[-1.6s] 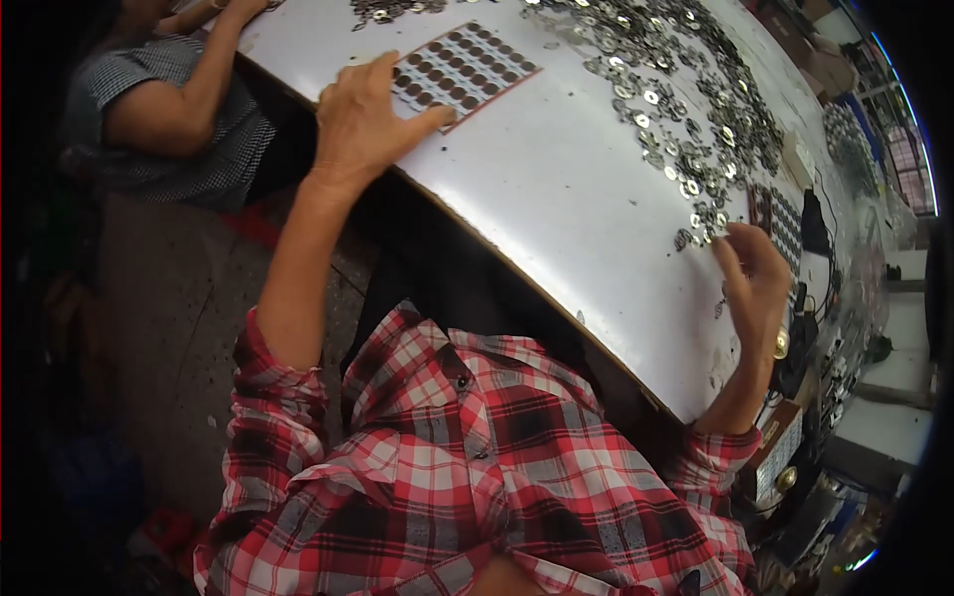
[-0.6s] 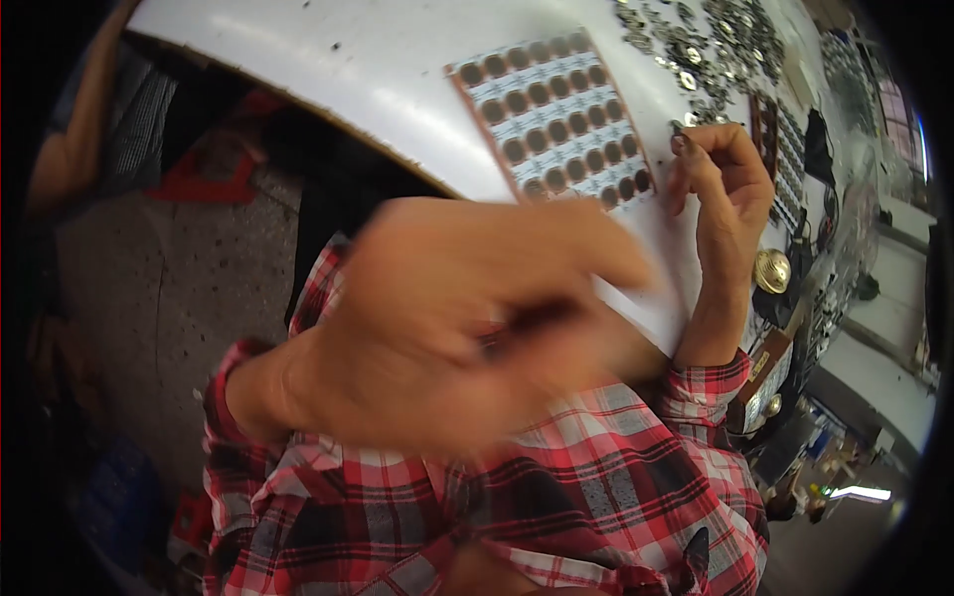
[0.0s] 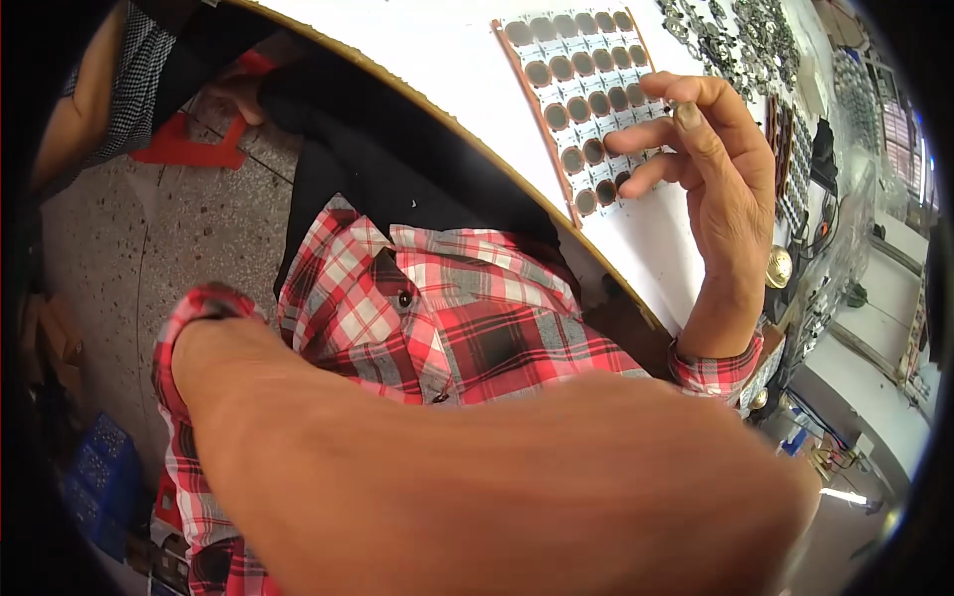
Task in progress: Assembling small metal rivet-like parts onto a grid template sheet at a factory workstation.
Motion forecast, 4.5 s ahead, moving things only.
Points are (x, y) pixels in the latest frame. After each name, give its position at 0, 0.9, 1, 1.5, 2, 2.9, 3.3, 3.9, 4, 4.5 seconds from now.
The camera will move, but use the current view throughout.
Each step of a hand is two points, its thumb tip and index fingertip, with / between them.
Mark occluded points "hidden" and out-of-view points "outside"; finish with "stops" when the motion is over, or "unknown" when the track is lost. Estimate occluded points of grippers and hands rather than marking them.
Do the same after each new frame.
grid template sheet with dark circles: (587, 110) (618, 147) (617, 147) (619, 160) (623, 164) (622, 140) (620, 146) stops
small silver metal disc: (671, 109) (578, 70) (576, 70) (560, 77) (555, 69) stops
small silver metal disc: hidden hidden hidden hidden hidden (726, 76) (632, 77) (610, 70) (626, 74) (590, 68)
left hand: (527, 555)/(581, 514) (611, 262)/(591, 158) (610, 261)/(591, 161) (600, 265)/(593, 171) (598, 260)/(593, 178) (617, 264)/(588, 163) (613, 267)/(595, 160) stops
right hand: (694, 96)/(666, 83) (598, 63)/(594, 48) (593, 66)/(590, 49) (582, 78)/(583, 62) (578, 80)/(575, 64) (722, 80)/(724, 71) (644, 78)/(632, 51) (626, 81)/(614, 63) (632, 73)/(623, 59) (608, 71)/(605, 53)

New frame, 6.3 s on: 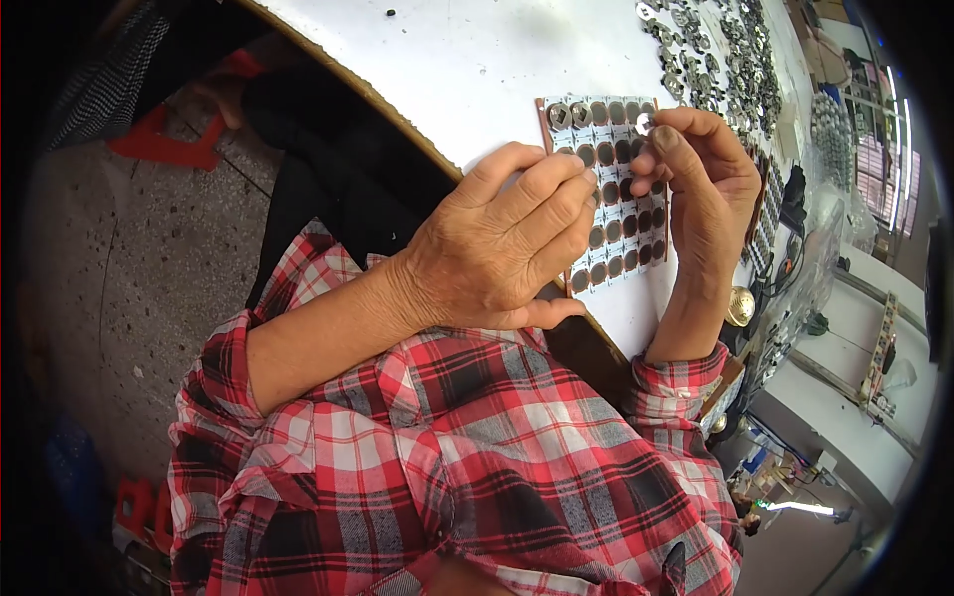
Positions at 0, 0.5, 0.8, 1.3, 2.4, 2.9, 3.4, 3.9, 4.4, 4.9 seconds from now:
grid template sheet with dark circles: (610, 191) (607, 189) (606, 190) (606, 192) (603, 186) (606, 190) (604, 206) stops
small silver metal disc: (645, 124) (609, 110) (599, 116) (603, 111) (602, 126) stops
small silver metal disc: hidden hidden hidden hidden (699, 130) (638, 121) (628, 133) (620, 132) stops
right hand: (661, 132)/(661, 114) (614, 114)/(619, 92) (612, 118)/(616, 98) (616, 120)/(609, 97) (711, 129)/(705, 109) (647, 124)/(640, 101) (640, 135)/(626, 120) (631, 132)/(633, 122) (620, 135)/(625, 118) (621, 141)/(625, 121)

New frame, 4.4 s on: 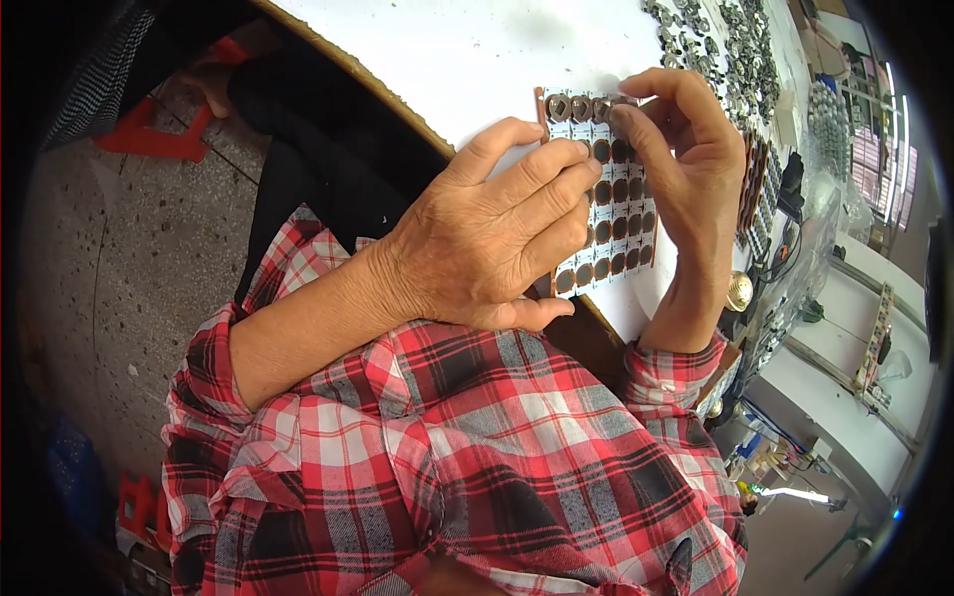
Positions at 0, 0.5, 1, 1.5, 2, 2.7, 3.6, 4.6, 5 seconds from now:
grid template sheet with dark circles: (602, 191) (604, 194) (600, 195) (594, 178) (595, 168) (594, 171) (598, 193) stops
small silver metal disc: hidden hidden hidden hidden (693, 150) (673, 115) (629, 114) (623, 110) (623, 110)
left hand: (590, 319)/(563, 209) (590, 317)/(572, 211) (582, 312)/(571, 205) (580, 298)/(572, 191) (583, 288)/(565, 180) (586, 296)/(571, 184) (596, 291)/(594, 169) (595, 302)/(591, 163) (592, 289)/(585, 164)
right hand: (620, 116)/(626, 99) (621, 122)/(626, 102) (632, 112)/(625, 93) (656, 113)/(639, 80) (697, 165)/(697, 152) (680, 120)/(679, 97) (637, 122)/(635, 100) (703, 160)/(700, 150) (686, 132)/(693, 124)

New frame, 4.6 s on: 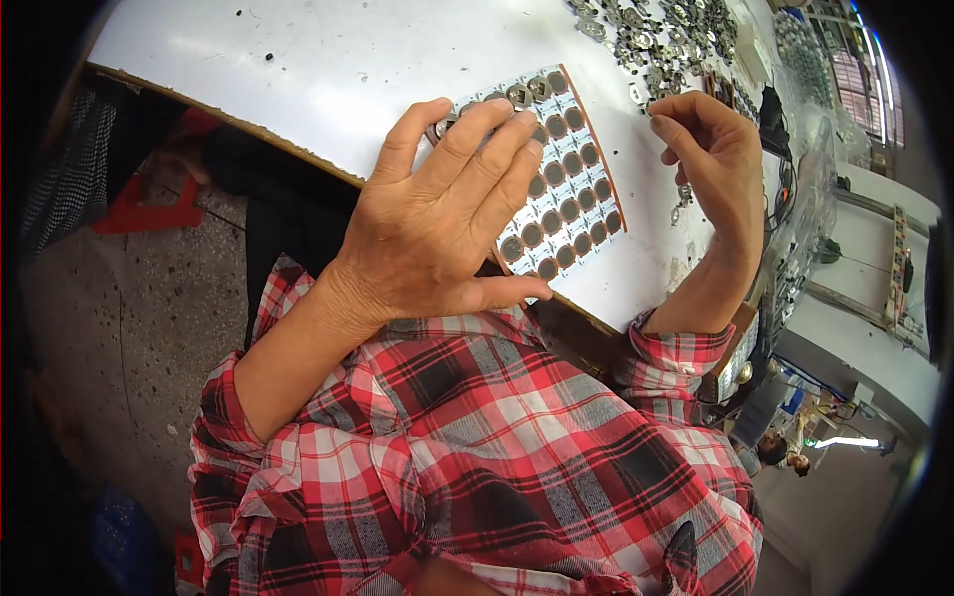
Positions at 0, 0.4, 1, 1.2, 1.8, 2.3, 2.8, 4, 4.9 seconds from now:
grid template sheet with dark circles: (534, 179) (534, 180) (535, 179) (536, 179) (536, 184) (537, 187) (533, 187) (529, 143) (532, 149)
small silver metal disc: hidden (631, 91) (621, 96) (608, 101) (551, 88) (552, 90) (557, 91) (559, 65) (559, 65)
small silver metal disc: hidden hidden hidden hidden hidden hidden hidden (652, 98) (560, 111)
left hand: (559, 294)/(524, 154) (554, 281)/(519, 157) (561, 280)/(526, 153) (561, 280)/(526, 153) (561, 276)/(527, 153) (540, 313)/(525, 162) (550, 313)/(511, 153) (542, 244)/(504, 115) (559, 297)/(524, 194)
right hand: (657, 116)/(653, 107) (634, 92)/(640, 82) (639, 89)/(631, 89) (627, 86)/(610, 82) (572, 86)/(567, 64) (570, 88)/(565, 69) (563, 87)/(564, 78) (657, 99)/(656, 97) (576, 111)/(579, 100)

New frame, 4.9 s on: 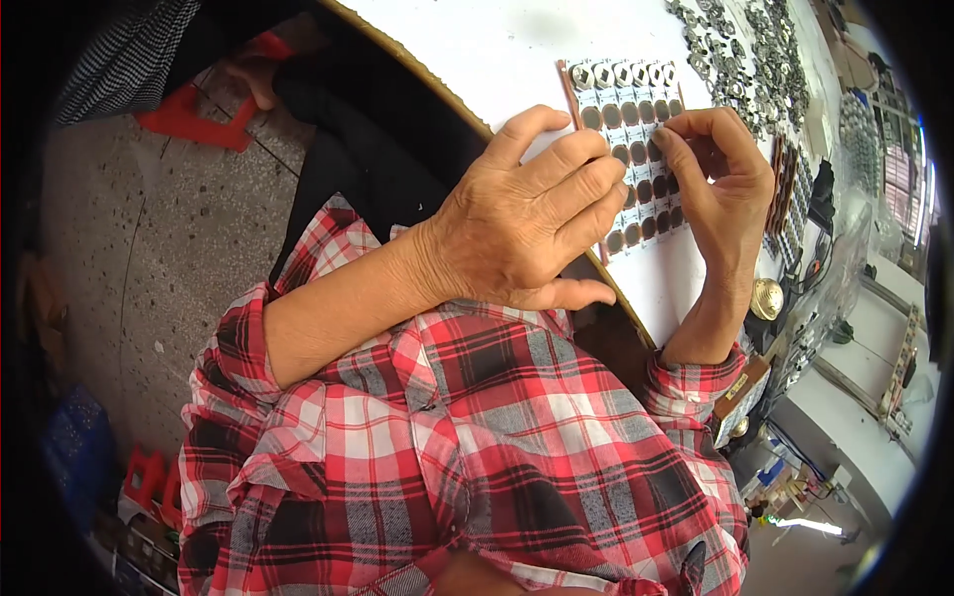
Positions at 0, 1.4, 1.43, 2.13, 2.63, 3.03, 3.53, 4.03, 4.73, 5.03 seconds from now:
small silver metal disc: (659, 130) (600, 123) (600, 124) (600, 141) (598, 119) stops
small silver metal disc: hidden hidden hidden hidden (721, 130) (699, 122) (630, 119) (617, 121) stops
left hand: (620, 297)/(610, 194) (593, 264)/(608, 245) (593, 263)/(608, 245) (599, 262)/(616, 241) (610, 251)/(621, 226) (593, 257)/(629, 222) (595, 260)/(630, 221) (602, 258)/(628, 227) (607, 247)/(620, 224) (599, 249)/(619, 223)
right hand: (667, 135)/(672, 126) (615, 138)/(615, 124) (614, 138)/(612, 123) (615, 142)/(612, 128) (728, 137)/(729, 117) (703, 121)/(702, 94) (640, 115)/(645, 93) (633, 125)/(634, 113) (621, 125)/(617, 109) (628, 116)/(625, 105)

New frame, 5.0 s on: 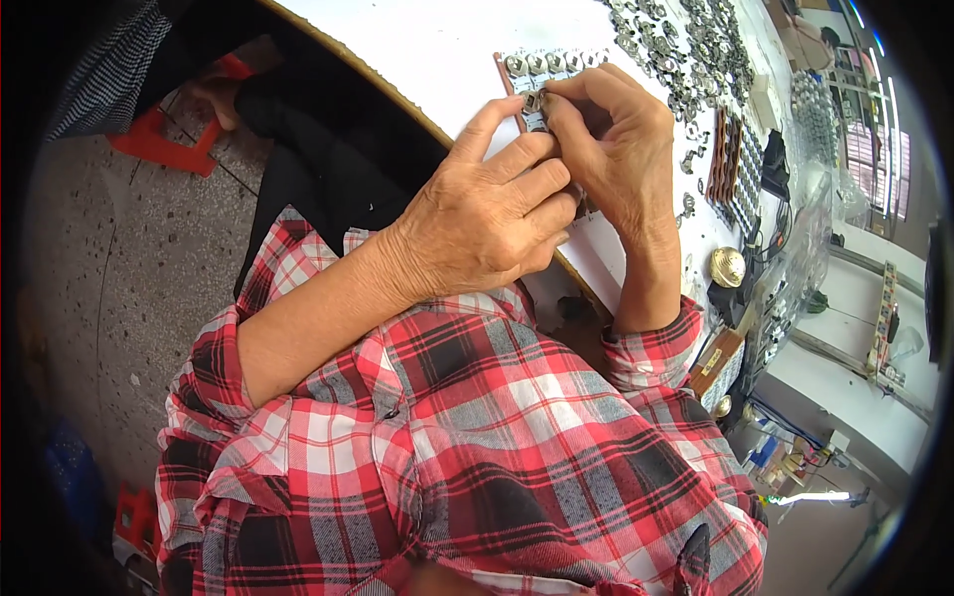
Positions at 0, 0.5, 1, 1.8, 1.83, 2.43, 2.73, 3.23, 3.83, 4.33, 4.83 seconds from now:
small silver metal disc: hidden (655, 136) (661, 119) (571, 96) (570, 95) (561, 92) stops
small silver metal disc: hidden hidden hidden hidden hidden hidden hidden (622, 93) (619, 86) (643, 106) (633, 105)
right hand: (560, 99)/(557, 90) (671, 134)/(671, 130) (664, 119)/(658, 108) (581, 91)/(578, 74) (579, 92)/(576, 75) (568, 104)/(563, 77) (643, 98)/(640, 79) (699, 116)/(696, 115) (628, 93)/(627, 71) (660, 99)/(654, 85) (643, 112)/(633, 79)

